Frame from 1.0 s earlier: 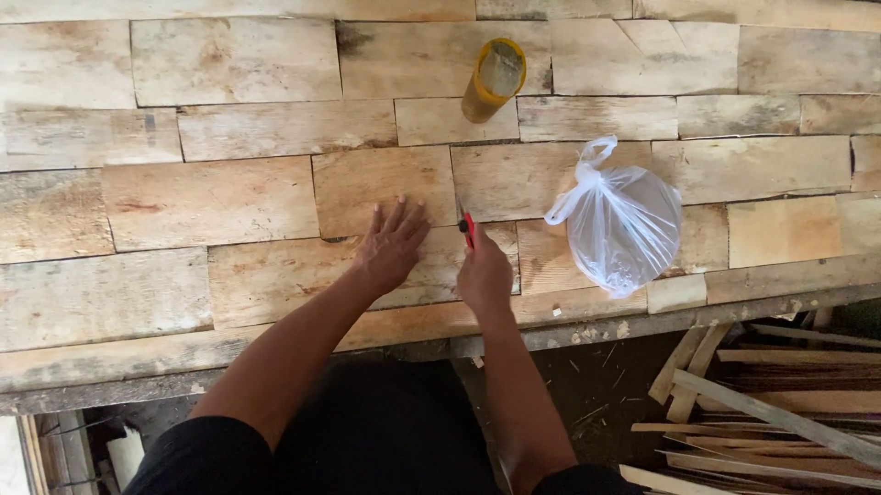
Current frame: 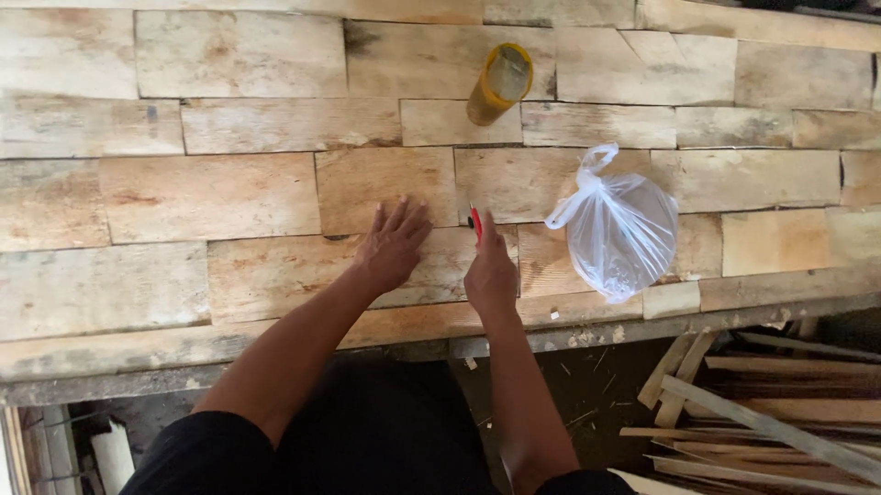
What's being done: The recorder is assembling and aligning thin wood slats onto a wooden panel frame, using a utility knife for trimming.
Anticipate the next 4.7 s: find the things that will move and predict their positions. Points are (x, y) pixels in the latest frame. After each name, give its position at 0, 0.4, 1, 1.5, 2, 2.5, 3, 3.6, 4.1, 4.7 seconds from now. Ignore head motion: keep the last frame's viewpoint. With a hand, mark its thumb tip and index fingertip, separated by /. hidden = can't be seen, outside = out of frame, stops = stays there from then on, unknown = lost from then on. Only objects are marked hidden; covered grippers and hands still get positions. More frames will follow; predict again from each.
red utility knife: (476, 224) (453, 208) (445, 209) (456, 211) stops
left hand: (417, 259)/(428, 222) (383, 262)/(342, 214) (248, 269)/(213, 242) (235, 271)/(213, 237) (225, 270)/(211, 234) (219, 267)/(207, 234) (220, 267)/(207, 233) (231, 268)/(216, 232) (229, 265)/(219, 232) (229, 260)/(220, 228)
right hand: (480, 254)/(491, 211) (452, 225)/(466, 196) (433, 223)/(456, 190) (242, 266)/(243, 217) (249, 278)/(249, 219) (233, 314)/(230, 255) (252, 360)/(250, 313) (436, 300)/(441, 289) (463, 306)/(470, 301) (468, 300)/(480, 291)

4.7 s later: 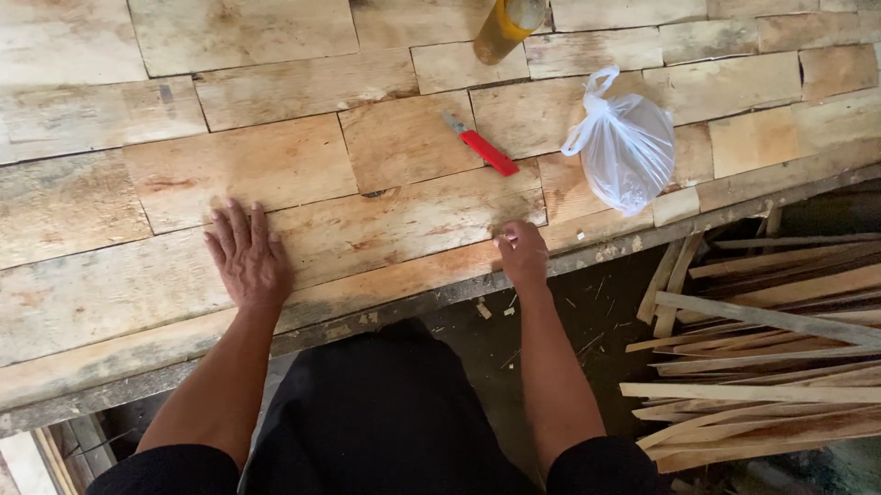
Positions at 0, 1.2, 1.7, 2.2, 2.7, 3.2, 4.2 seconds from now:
right hand: (499, 239)/(509, 230) (501, 231)/(500, 226) (524, 230)/(523, 223) (512, 233)/(515, 228) (468, 253)/(461, 241) (477, 244)/(482, 246) (565, 234)/(566, 233)

